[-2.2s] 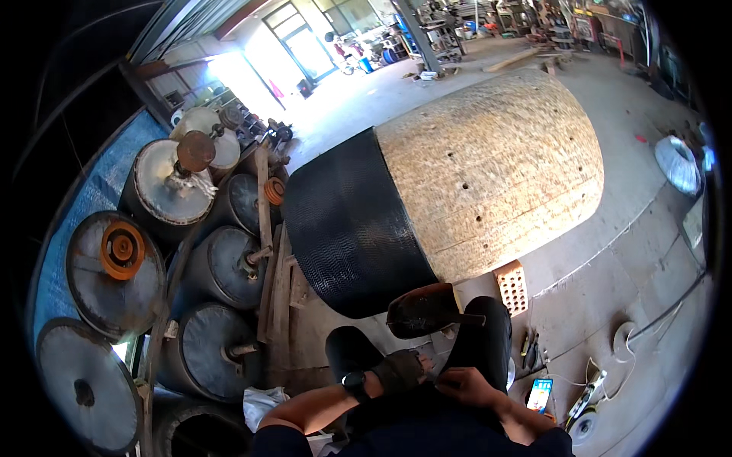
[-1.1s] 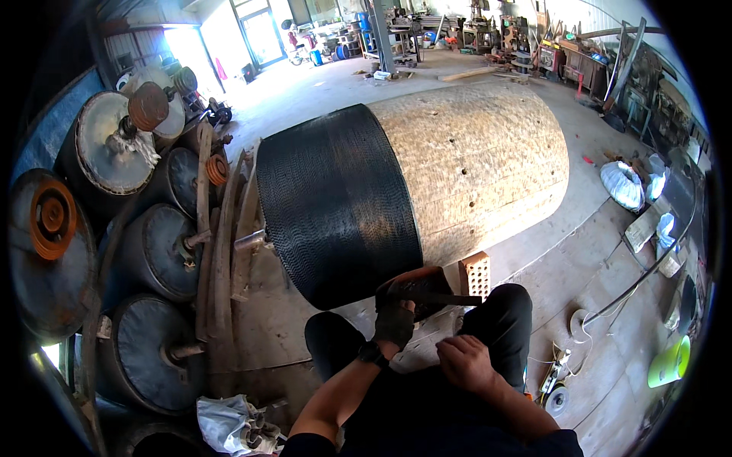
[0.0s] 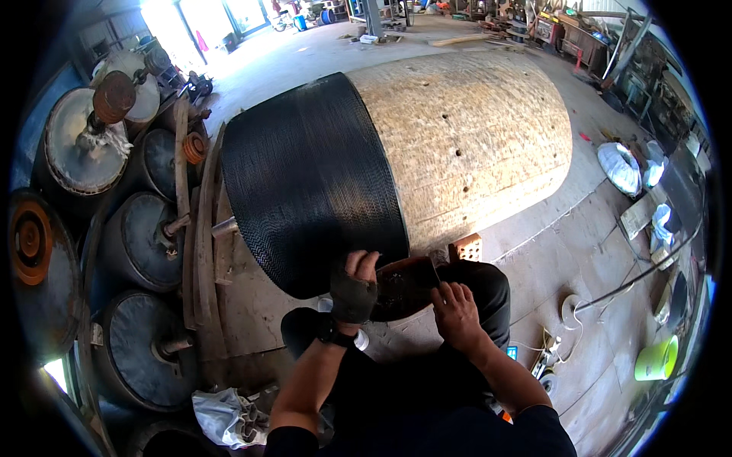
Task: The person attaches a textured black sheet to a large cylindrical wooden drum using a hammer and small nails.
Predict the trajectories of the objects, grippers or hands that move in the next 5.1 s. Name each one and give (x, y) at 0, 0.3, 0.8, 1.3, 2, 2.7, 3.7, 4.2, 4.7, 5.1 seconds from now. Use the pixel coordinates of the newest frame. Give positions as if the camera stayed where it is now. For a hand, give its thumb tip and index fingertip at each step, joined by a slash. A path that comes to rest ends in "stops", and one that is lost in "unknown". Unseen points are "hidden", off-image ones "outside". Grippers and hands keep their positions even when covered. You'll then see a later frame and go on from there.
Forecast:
steel hammer: (433, 278) (437, 273) (427, 224) (439, 214) (443, 218) (436, 236) (441, 240) (445, 237) (463, 226) (462, 227)
left hand: (371, 265)/(377, 254) (346, 192)/(350, 182) (340, 166)/(348, 149) (344, 162)/(348, 147) (344, 164)/(347, 149) (366, 188)/(374, 169) (408, 228)/(407, 195) (409, 227)/(401, 192) (426, 215)/(430, 188) (423, 217)/(421, 186)
right hand: (442, 309)/(436, 290) (436, 314)/(427, 292) (433, 258)/(436, 244) (439, 245)/(446, 235) (440, 246)/(444, 239) (440, 262)/(447, 253) (442, 268)/(446, 257) (446, 266)/(450, 255) (457, 253)/(461, 252) (457, 257)/(463, 252)

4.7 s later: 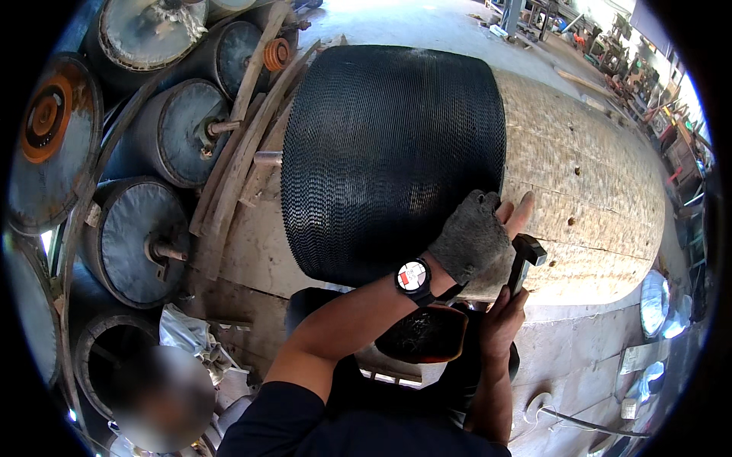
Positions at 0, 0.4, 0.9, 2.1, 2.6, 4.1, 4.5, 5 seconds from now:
steel hammer: (524, 260) (521, 261) (512, 262) (517, 240) (528, 255) (535, 257) (563, 286) (521, 244)
small nail: hidden hidden hidden (497, 230) (504, 234) (513, 237) stops
left hand: (506, 225)/(531, 193) (503, 224)/(525, 183) (487, 222)/(520, 183) (499, 223)/(517, 172) (500, 225)/(515, 174) (448, 331)/(453, 318) (444, 211)/(453, 206) (445, 209)/(455, 201)
right hand: (507, 288)/(509, 289) (501, 292)/(510, 289) (496, 292)/(509, 287) (508, 284)/(518, 277) (510, 286)/(518, 283) (517, 292)/(510, 291) (522, 299)/(515, 296) (512, 288)/(512, 290)

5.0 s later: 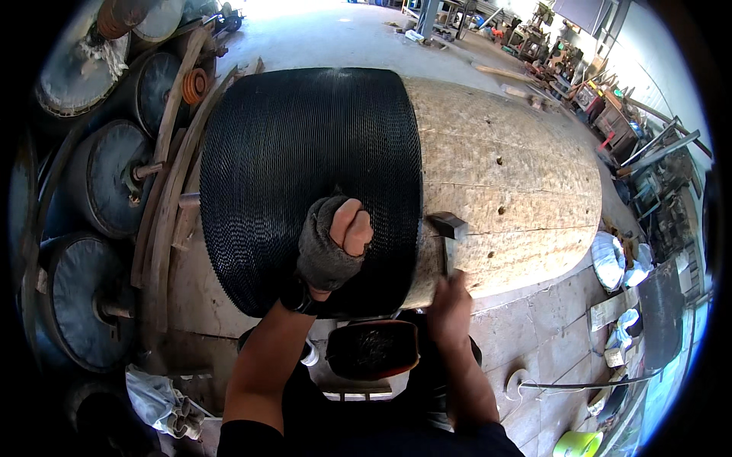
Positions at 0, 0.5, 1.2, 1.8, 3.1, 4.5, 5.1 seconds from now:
steel hammer: (447, 239) (471, 254) (478, 266) (430, 287) (432, 284) (446, 287) (463, 291)
left hand: (360, 220)/(368, 210) (356, 221)/(369, 208) (353, 217)/(368, 202) (402, 272)/(421, 253) (409, 265)/(421, 225) (382, 364)/(380, 361) (394, 348)/(397, 323)
right hand: (447, 283)/(448, 284) (449, 288)/(452, 285) (446, 289)/(452, 285) (424, 317)/(435, 312) (427, 317)/(437, 304) (443, 319)/(438, 316) (442, 319)/(443, 322)

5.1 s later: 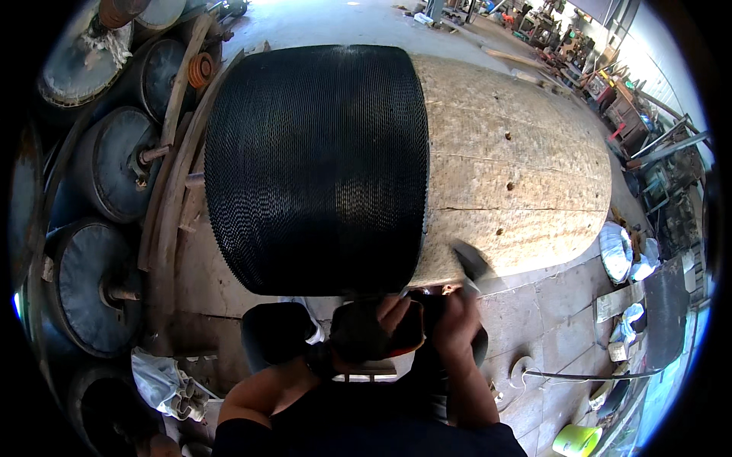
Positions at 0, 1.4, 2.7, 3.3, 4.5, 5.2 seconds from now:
steel hammer: (470, 268) (457, 269) (430, 301) (429, 294) (432, 286) (441, 294)
large wooden drum with black textured covering: (409, 170) (409, 170) (412, 188) (406, 200) stops
left hand: (399, 325)/(403, 299) (359, 207)/(375, 193) (402, 276)/(416, 263) (394, 272)/(410, 256) (405, 276)/(418, 249) (407, 273)/(416, 242)
right hand: (449, 297)/(449, 300) (439, 292)/(444, 292) (424, 328)/(433, 321) (422, 324)/(432, 315) (424, 318)/(432, 314) (427, 320)/(434, 313)

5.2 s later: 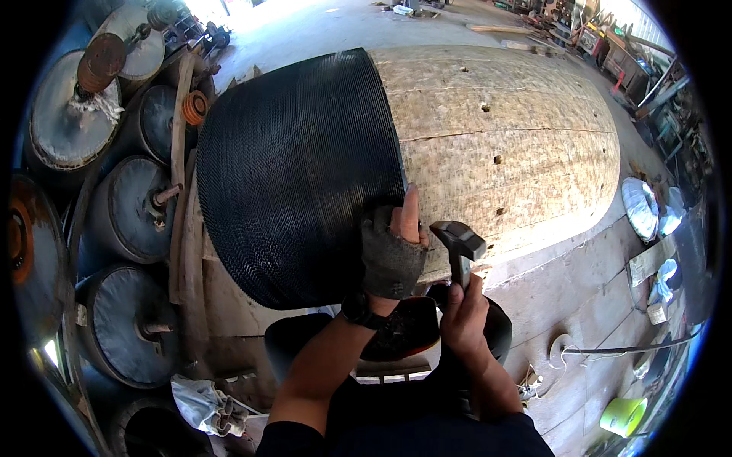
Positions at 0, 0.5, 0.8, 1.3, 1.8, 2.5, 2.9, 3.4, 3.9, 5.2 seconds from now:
steel hammer: (459, 251) (464, 250) (455, 248) (486, 258) (474, 245) (464, 251) (485, 261) (464, 235) (467, 234) (452, 233)
left hand: (412, 231)/(407, 186) (414, 336)/(411, 326) (415, 341)/(411, 337) (418, 342)/(415, 338) (421, 310)/(422, 292) (364, 214)/(371, 202) (366, 216)/(373, 205) (415, 333)/(424, 322) (410, 339)/(424, 324) (395, 322)/(406, 307)
right hand: (449, 283)/(456, 275) (456, 283)/(455, 279) (448, 281)/(450, 279) (452, 283)/(454, 281) (457, 283)/(453, 287) (454, 284)/(456, 279) (459, 286)/(460, 277) (454, 264)/(464, 258) (459, 260)/(467, 256) (454, 263)/(467, 267)

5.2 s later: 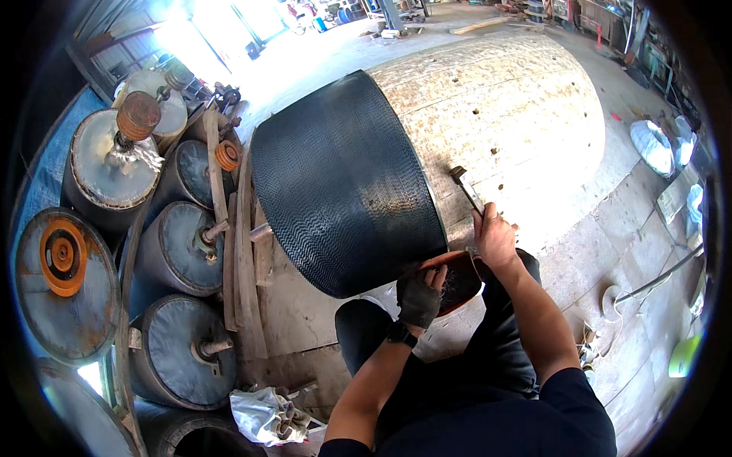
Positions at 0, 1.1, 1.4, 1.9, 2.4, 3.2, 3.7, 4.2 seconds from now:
steel hammer: (465, 189) (464, 198) (478, 197) (465, 190) (483, 207) (468, 217) (468, 218) (471, 232)
left hand: (438, 284)/(444, 266) (453, 292)/(450, 288) (456, 292)/(451, 291) (458, 291)/(452, 294) (456, 294)/(452, 294) (446, 276)/(445, 270) (380, 192)/(387, 176) (433, 220)/(435, 194)
right hand: (475, 214)/(487, 215) (467, 225)/(473, 215) (469, 224)/(477, 217) (470, 228)/(476, 219) (470, 230)/(478, 225) (474, 245)/(478, 230) (474, 249)/(477, 239) (476, 264)/(479, 257)

